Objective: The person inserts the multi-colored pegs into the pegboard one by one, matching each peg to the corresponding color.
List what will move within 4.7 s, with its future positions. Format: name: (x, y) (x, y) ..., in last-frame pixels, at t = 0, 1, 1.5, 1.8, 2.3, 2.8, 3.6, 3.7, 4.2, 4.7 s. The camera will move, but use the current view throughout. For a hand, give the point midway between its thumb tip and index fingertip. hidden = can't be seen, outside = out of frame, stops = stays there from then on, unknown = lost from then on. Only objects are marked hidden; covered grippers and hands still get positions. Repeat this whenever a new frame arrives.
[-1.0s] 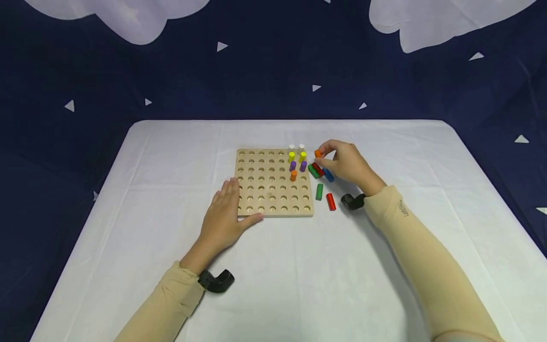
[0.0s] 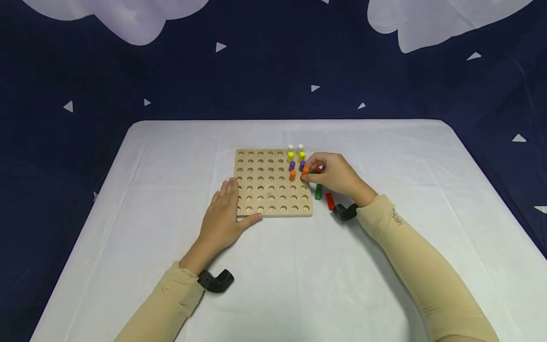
green peg: (319, 192) (319, 192) (319, 192) (319, 191) (320, 185) (321, 187) (318, 170) (313, 173) (297, 181) (295, 183)
right hand: (305, 175) (304, 177) (324, 187) (321, 195) (321, 190) (323, 190) (314, 179) (312, 179) (296, 185) (294, 188)

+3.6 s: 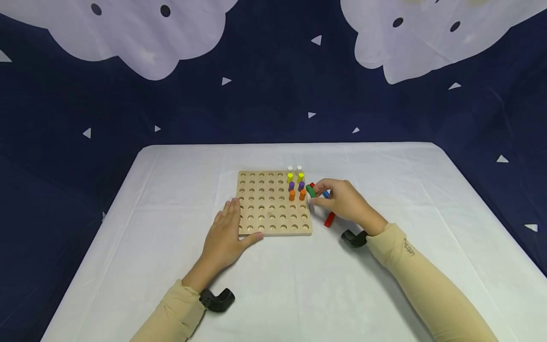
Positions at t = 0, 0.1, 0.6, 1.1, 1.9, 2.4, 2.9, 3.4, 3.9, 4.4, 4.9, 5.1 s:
green peg: (316, 190) (311, 193) (297, 201) (295, 203) stops
right hand: (312, 199) (310, 198) (296, 204) (293, 207) (292, 207) (310, 186) (313, 193) stops

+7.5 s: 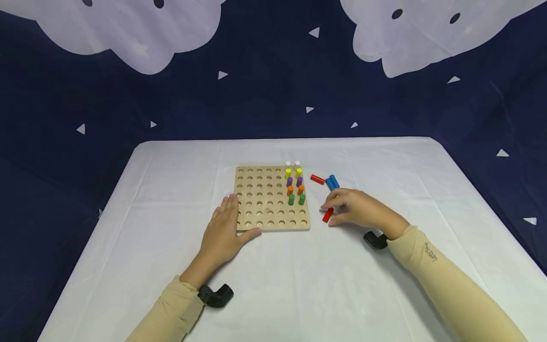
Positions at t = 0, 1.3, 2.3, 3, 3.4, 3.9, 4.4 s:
red peg: (328, 215) (326, 209) (294, 206) stops
right hand: (325, 219) (325, 216) (292, 211) (290, 213) (293, 209) (316, 183) (320, 180)

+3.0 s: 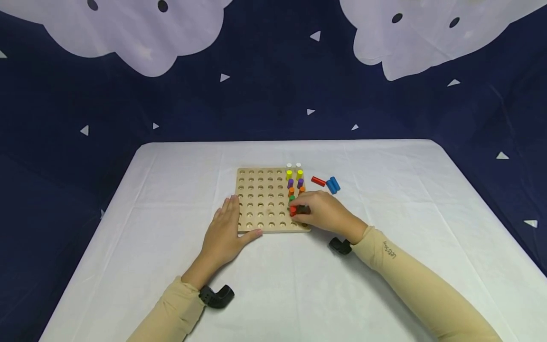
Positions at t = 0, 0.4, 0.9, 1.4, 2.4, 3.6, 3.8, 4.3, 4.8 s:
red peg: (318, 181) (318, 181) (318, 181) (318, 181) (319, 180) (306, 208) stops
right hand: (291, 215) (294, 211) (317, 184) (321, 182) (318, 186) (305, 215) (305, 216) (305, 217) (324, 189)

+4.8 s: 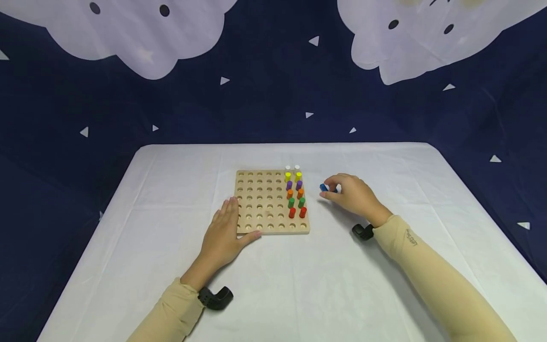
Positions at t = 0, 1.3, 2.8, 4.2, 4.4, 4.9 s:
blue peg: (324, 188) (322, 191) (294, 220) stops
right hand: (323, 191) (322, 193) (292, 226) (292, 229) (292, 227) (318, 194)

